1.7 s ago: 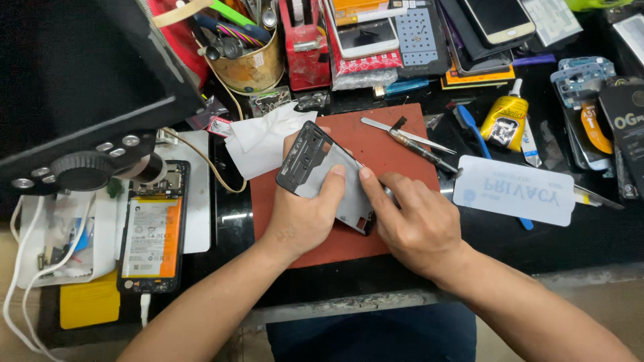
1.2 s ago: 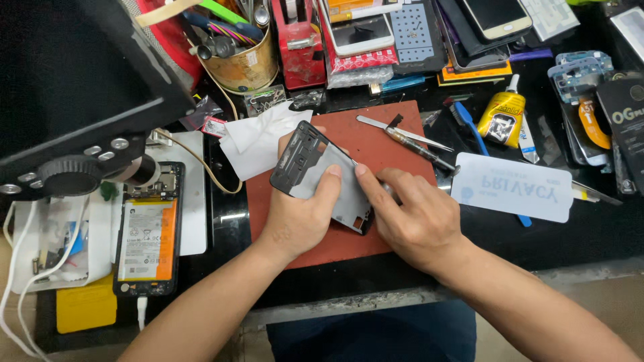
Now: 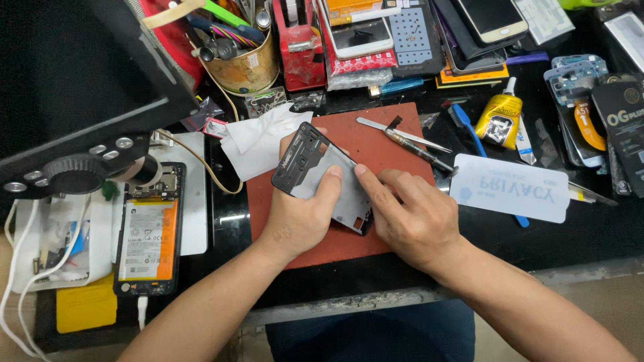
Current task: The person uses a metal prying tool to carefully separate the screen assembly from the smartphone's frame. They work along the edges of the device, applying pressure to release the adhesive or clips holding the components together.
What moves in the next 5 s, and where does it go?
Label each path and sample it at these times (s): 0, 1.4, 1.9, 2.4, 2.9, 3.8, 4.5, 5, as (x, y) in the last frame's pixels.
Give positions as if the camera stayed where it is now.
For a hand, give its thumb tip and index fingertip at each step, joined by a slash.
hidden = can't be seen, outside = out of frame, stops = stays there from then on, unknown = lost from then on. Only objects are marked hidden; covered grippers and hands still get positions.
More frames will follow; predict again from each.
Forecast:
black and silver phone frame: (324, 179) (323, 177) (325, 178) (325, 178) (325, 180) (327, 189) (329, 196) (323, 177)
thin metal prying tool: (353, 163) (352, 155) (350, 155) (347, 154) (359, 157) (359, 161) (376, 158) (406, 140)
left hand: (327, 168)/(316, 133) (332, 168)/(324, 132) (334, 168)/(325, 134) (334, 167)/(325, 132) (334, 169)/(327, 135) (336, 173)/(339, 136) (346, 183)/(353, 146) (326, 163)/(320, 127)
right hand: (381, 182)/(358, 169) (377, 172)/(359, 164) (378, 175)/(356, 164) (378, 173)/(353, 162) (377, 175)/(365, 162) (384, 156)/(370, 152) (381, 162)/(374, 153) (392, 154)/(393, 130)

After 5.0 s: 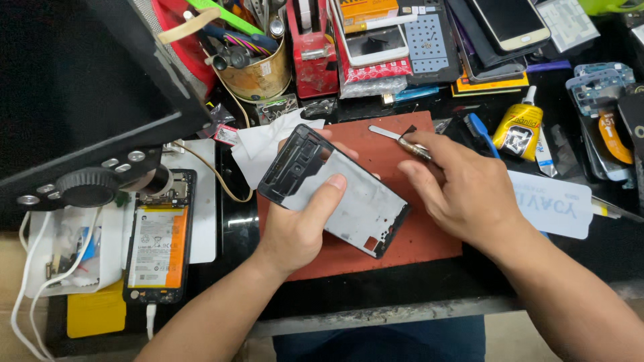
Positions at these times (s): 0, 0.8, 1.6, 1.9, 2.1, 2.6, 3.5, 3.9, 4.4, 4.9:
thin metal prying tool: (419, 152) (354, 159) (349, 158) (346, 157) (354, 163) (361, 164) (363, 165) (361, 164) (359, 163) (354, 159)
right hand: (404, 167)/(405, 142) (383, 180)/(358, 166) (376, 183)/(355, 167) (378, 181)/(354, 165) (386, 181)/(355, 166) (383, 183)/(367, 173) (383, 181)/(369, 170) (385, 180)/(364, 169) (390, 189)/(363, 170) (389, 189)/(360, 166)

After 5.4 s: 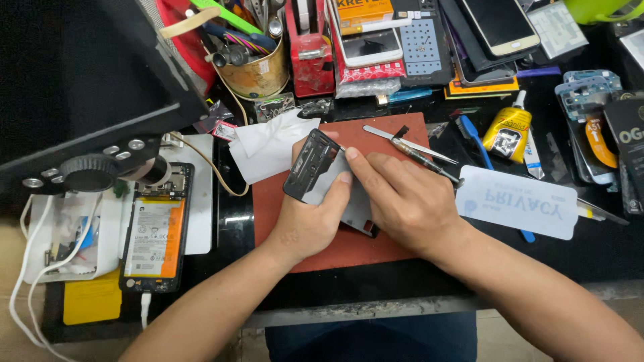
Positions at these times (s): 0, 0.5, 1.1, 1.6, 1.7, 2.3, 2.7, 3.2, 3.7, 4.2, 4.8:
thin metal prying tool: (343, 149) (357, 160) (346, 155) (346, 158) (344, 151) (358, 160) (353, 157) (355, 157) (351, 156) (360, 151) (350, 158)
right hand: (378, 176)/(349, 153) (381, 177)/(363, 166) (378, 177)/(352, 164) (373, 177)/(349, 164) (378, 175)/(351, 161) (380, 177)/(364, 166) (367, 172)/(358, 168) (368, 172)/(360, 167) (374, 172)/(354, 162) (374, 168)/(360, 157) (375, 179)/(354, 167)

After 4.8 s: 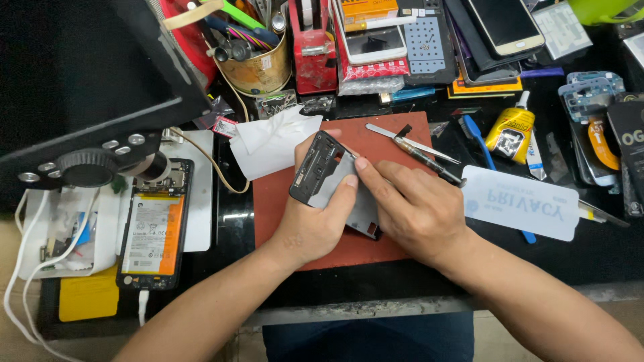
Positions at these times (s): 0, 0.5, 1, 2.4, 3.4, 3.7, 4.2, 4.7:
black and silver phone frame: (336, 184) (337, 186) (333, 183) (332, 185) (333, 187) (338, 196) (337, 197) (332, 167)
thin metal prying tool: (353, 157) (358, 161) (364, 158) (348, 152) (338, 143) (389, 135) (418, 148) (415, 109)
left hand: (346, 177)/(332, 134) (348, 178)/(336, 135) (341, 171)/(331, 125) (346, 182)/(336, 136) (346, 181)/(334, 133) (347, 186)/(336, 127) (342, 189)/(337, 136) (332, 163)/(317, 120)
right hand: (378, 178)/(357, 166) (381, 176)/(358, 164) (382, 177)/(369, 164) (381, 183)/(356, 162) (372, 173)/(346, 151) (393, 154)/(378, 134) (430, 143)/(419, 155) (428, 154)/(412, 111)

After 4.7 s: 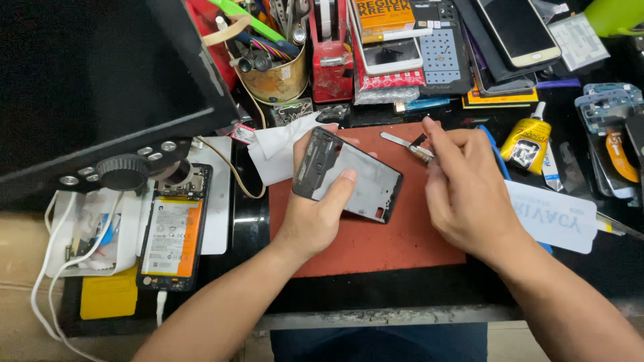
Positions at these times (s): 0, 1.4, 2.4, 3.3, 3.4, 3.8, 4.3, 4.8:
black and silver phone frame: (347, 176) (339, 184) (340, 185) (341, 186) stops
thin metal prying tool: (430, 121) (358, 162) (353, 157) (348, 154) (355, 157) (359, 159) (350, 156) (365, 158)
left hand: (347, 172)/(333, 131) (337, 174)/(330, 145) (343, 175)/(335, 142) stops
right hand: (442, 165)/(427, 123) (382, 182)/(359, 163) (381, 186)/(357, 166) (379, 182)/(354, 165) (386, 180)/(360, 166) (385, 176)/(367, 167) (382, 179)/(355, 165) (387, 171)/(370, 163)

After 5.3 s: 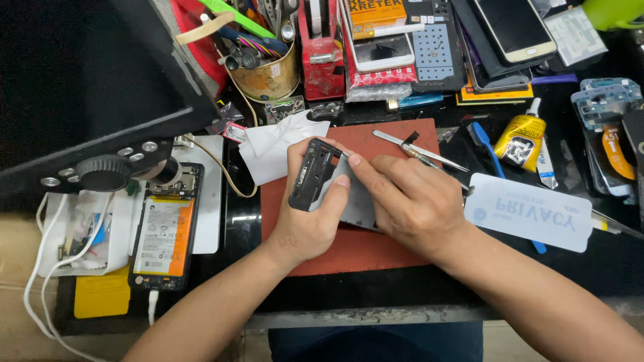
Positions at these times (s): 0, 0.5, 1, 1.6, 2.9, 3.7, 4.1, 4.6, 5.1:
thin metal prying tool: (347, 155) (341, 152) (338, 152) (362, 147) (355, 153) (356, 160) stops
right hand: (375, 169)/(354, 162) (381, 181)/(352, 164) (376, 182)/(348, 161) (388, 166)/(368, 155) (380, 167)/(361, 157) (383, 174)/(363, 165) (380, 188)/(355, 169) (381, 175)/(366, 167) (381, 174)/(362, 167)

